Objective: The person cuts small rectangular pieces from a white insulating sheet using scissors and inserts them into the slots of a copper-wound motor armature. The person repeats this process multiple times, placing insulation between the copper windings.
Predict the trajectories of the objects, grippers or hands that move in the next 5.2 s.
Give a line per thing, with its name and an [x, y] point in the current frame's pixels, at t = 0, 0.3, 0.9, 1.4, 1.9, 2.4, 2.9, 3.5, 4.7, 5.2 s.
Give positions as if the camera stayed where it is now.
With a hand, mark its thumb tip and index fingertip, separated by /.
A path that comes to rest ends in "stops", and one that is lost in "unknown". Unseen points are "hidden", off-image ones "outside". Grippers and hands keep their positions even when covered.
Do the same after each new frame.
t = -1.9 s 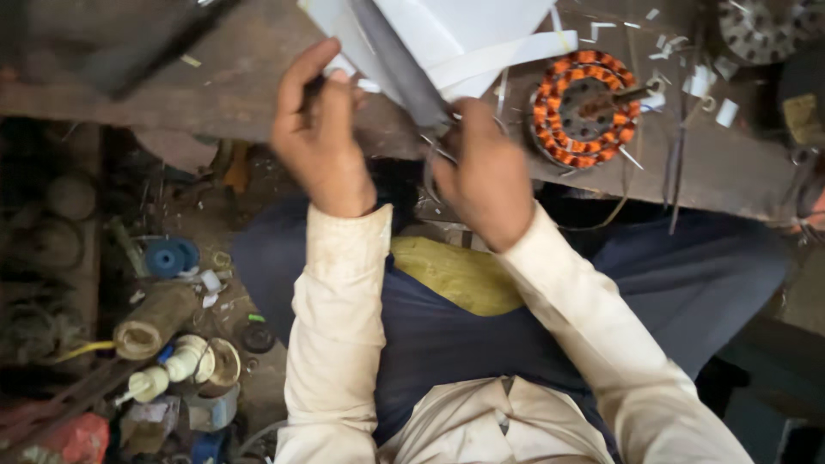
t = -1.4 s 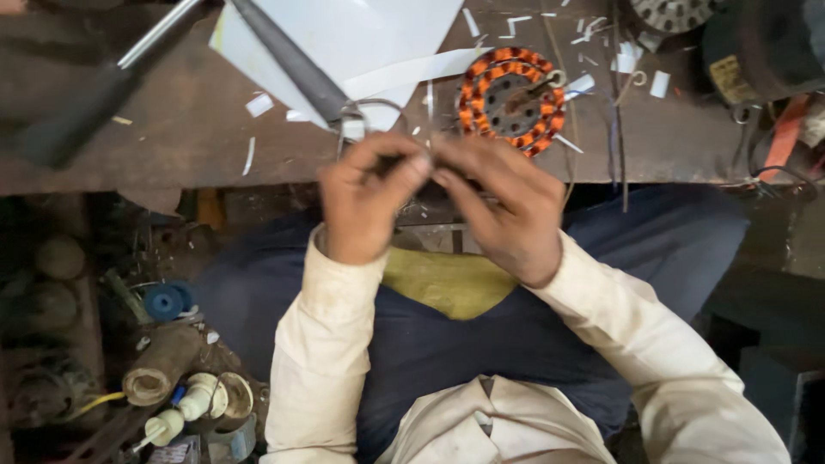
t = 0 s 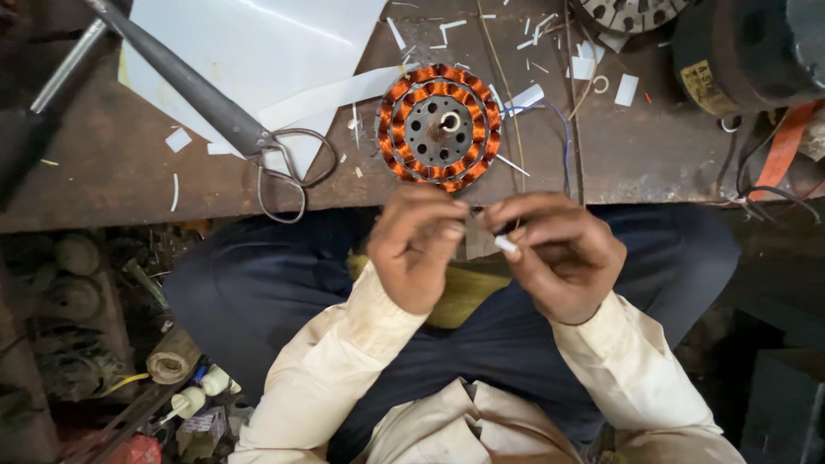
copper-wound motor armature: [438, 128] [438, 128] [438, 128] [438, 128] [442, 124] [452, 138] [457, 155] [451, 170] [451, 179] [457, 174]
small white insulation piece: [505, 244] [452, 219] [443, 225] [530, 153] [511, 120] [524, 149] [485, 173] [477, 192] [476, 204] [481, 192]
left hand: [459, 225]/[458, 208] [452, 227]/[445, 204] [429, 221]/[428, 218] [387, 97]/[370, 74] [443, 90]/[406, 55] [462, 160]/[445, 119] [443, 173]/[449, 170] [447, 185]/[454, 188] [457, 205]/[459, 204] [465, 205]/[467, 200]
right hand: [505, 245]/[515, 234] [465, 221]/[468, 200] [451, 229]/[457, 218] [532, 162]/[549, 151] [514, 128]/[525, 117] [528, 155]/[541, 154] [495, 176]/[492, 179] [483, 192]/[486, 192] [479, 203]/[485, 211] [492, 197]/[492, 198]

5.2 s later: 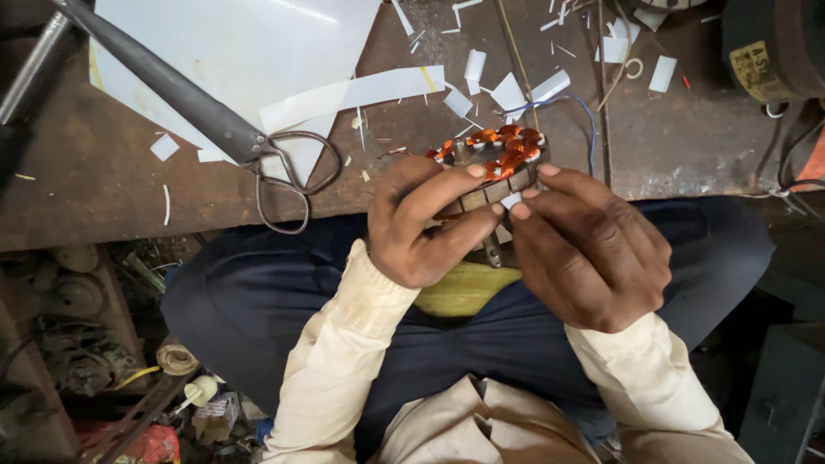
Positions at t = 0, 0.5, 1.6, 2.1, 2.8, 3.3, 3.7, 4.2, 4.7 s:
copper-wound motor armature: [480, 178] [484, 180] [477, 182] [472, 194] [479, 196] [452, 160] [483, 169] [503, 168] [497, 174]
small white insulation piece: [511, 201] [507, 202] [493, 200] [502, 220] [508, 211] [456, 156] hidden hidden hidden
left hand: [488, 210]/[494, 209] [490, 215]/[488, 211] [485, 207]/[458, 194] [494, 251]/[484, 200] [500, 244]/[492, 200] [437, 185]/[416, 132] [490, 200]/[472, 133] [512, 198]/[508, 134] [509, 205]/[494, 136]
right hand: [522, 205]/[525, 211] [521, 199]/[517, 204] [503, 206]/[519, 187] [500, 240]/[520, 206] [502, 228]/[531, 203] [503, 178]/[554, 119] [504, 188]/[537, 187] [527, 177]/[548, 179] [517, 175]/[532, 191]

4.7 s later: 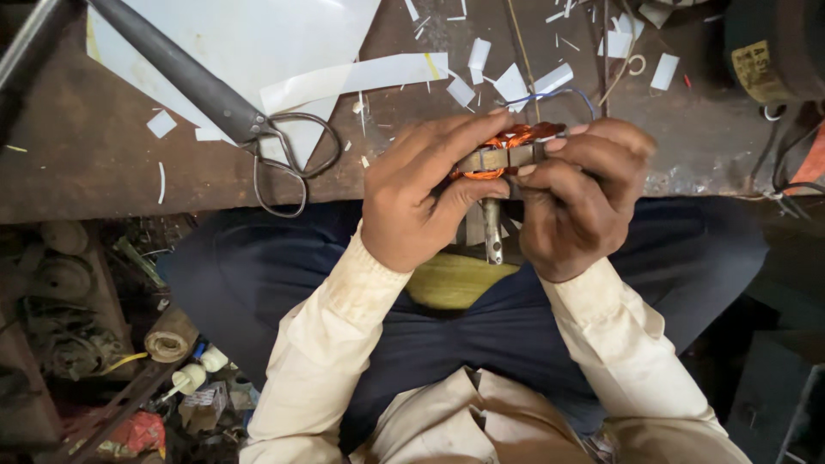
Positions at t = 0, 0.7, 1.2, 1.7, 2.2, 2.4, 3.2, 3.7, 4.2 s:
large metal scissors: [226, 108] [226, 108] [226, 108] [226, 108] [226, 108] [226, 108] [225, 130] [363, 235] [391, 252]
copper-wound motor armature: [496, 156] [487, 149] [494, 109] [490, 114] [480, 96] [469, 94] stops
long white insulation strip: [355, 76] [355, 76] [355, 76] [355, 76] [355, 76] [355, 76] [340, 58] [344, 56] [354, 50]
left hand: [507, 187]/[496, 117] [488, 169]/[474, 159] [478, 164]/[429, 75] [463, 115]/[436, 77] [447, 91]/[404, 54] [362, 76]/[334, 57] [305, 72]/[290, 56] [305, 76]/[294, 71] [305, 74]/[289, 46]
right hand: [516, 162]/[529, 176] [502, 151]/[521, 165] [524, 121]/[541, 122] [526, 80]/[549, 54] [497, 105]/[555, 3] [551, 101]/[602, 59] [322, 186]/[301, 131] [415, 289]/[407, 221] [414, 313]/[411, 252]

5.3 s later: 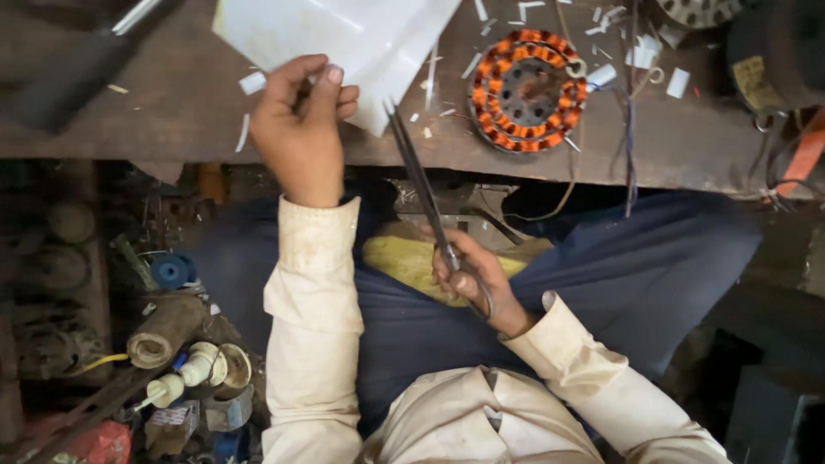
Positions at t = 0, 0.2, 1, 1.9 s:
large metal scissors: [432, 215] [408, 188] [395, 174] [405, 178]
left hand: [330, 70]/[320, 49] [324, 90]/[316, 64] [335, 100]/[336, 91] [346, 100]/[336, 83]
right hand: [458, 281]/[429, 229] [422, 248]/[405, 200] [402, 240]/[399, 187] [413, 244]/[406, 190]

